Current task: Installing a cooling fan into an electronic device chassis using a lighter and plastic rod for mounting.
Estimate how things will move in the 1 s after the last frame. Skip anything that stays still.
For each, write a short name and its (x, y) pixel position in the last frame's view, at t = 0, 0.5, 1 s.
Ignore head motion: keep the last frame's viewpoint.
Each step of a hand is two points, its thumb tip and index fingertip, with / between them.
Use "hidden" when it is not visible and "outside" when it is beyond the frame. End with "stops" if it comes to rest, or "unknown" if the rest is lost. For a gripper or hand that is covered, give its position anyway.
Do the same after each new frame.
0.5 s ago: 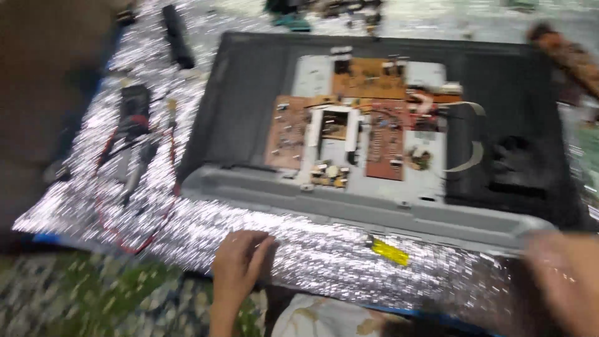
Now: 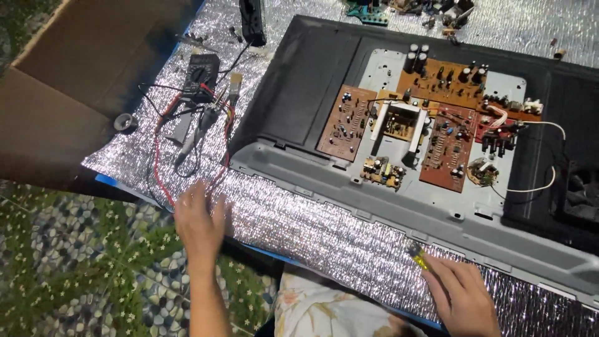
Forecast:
left hand: (227, 200)/(211, 183) (202, 154)/(192, 142) (172, 134)/(168, 131)

